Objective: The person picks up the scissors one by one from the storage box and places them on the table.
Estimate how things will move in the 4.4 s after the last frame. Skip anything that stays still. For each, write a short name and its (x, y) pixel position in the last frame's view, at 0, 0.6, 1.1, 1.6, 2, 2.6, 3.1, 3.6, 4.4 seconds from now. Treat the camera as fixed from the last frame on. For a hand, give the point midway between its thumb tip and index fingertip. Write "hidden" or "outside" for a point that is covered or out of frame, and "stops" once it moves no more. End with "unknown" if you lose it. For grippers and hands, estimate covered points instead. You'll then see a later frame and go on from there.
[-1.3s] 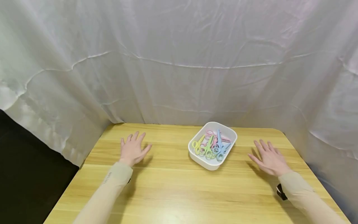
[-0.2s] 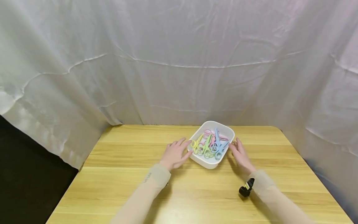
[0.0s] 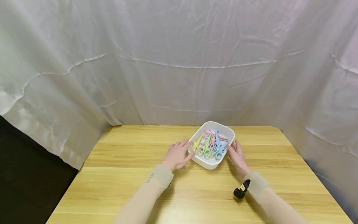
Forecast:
white plastic storage box: (211, 146) (212, 145) (211, 145) (206, 147) (202, 149) (189, 153) (181, 155) (177, 157) (177, 157)
blue scissors: (218, 141) (218, 142) (217, 142) (212, 143) (207, 143) (193, 146) (185, 148) (181, 148) (181, 150)
green scissors: (206, 147) (207, 147) (206, 148) (202, 149) (198, 151) (186, 155) (179, 159) (175, 160) (174, 160)
left hand: (195, 147) (193, 144) (192, 142) (190, 146) (187, 144) (175, 145) (168, 148) (162, 148) (163, 149)
right hand: (233, 142) (228, 143) (227, 144) (224, 145) (219, 146) (206, 149) (198, 150) (194, 151) (194, 145)

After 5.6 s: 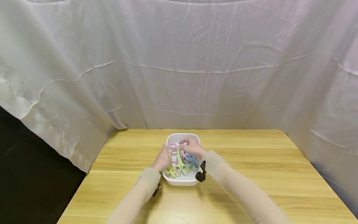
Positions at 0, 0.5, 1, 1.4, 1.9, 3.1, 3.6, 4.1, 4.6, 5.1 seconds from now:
right hand: (181, 145) (179, 150) (182, 152) (183, 153) (184, 149) (182, 155) (183, 156) (185, 157) (184, 155) (183, 153)

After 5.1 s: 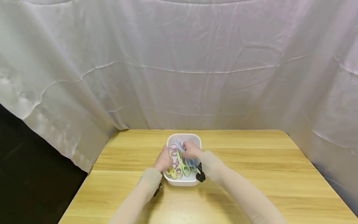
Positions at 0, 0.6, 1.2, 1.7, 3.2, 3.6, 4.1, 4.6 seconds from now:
blue scissors: (184, 152) (184, 151) (184, 149) (184, 146) (197, 141) (204, 141) (211, 142) (215, 145)
right hand: (184, 154) (183, 152) (183, 148) (184, 145) (197, 139) (204, 139) (211, 139) (214, 142)

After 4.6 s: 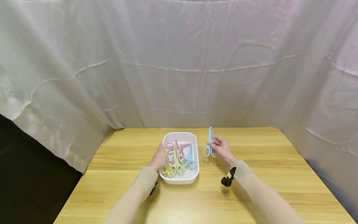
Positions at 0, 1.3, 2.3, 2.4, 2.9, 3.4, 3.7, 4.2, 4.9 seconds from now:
blue scissors: (210, 143) (213, 152) (211, 155) stops
right hand: (210, 140) (213, 149) (212, 152) stops

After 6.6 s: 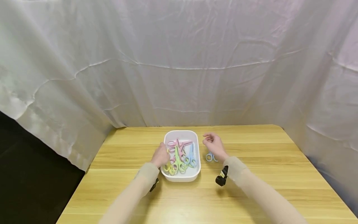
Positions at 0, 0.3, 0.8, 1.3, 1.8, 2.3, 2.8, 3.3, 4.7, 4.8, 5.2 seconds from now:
green scissors: (178, 160) (178, 160) (178, 160) (178, 160) (178, 160) (178, 160) (178, 160) (177, 168) (176, 170) (176, 170) (177, 167)
right hand: (205, 139) (196, 139) (182, 146) (177, 153) (175, 158) (174, 161) (172, 166) (173, 171) (174, 169) stops

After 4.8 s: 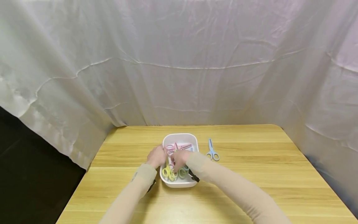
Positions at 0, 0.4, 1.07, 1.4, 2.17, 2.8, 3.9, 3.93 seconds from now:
green scissors: (178, 167) (179, 164) (180, 161) (181, 160) (182, 157) (181, 152) (181, 149) (181, 149)
right hand: (175, 168) (176, 165) (176, 160) (178, 159) (182, 158) (183, 154) (179, 149) (179, 149)

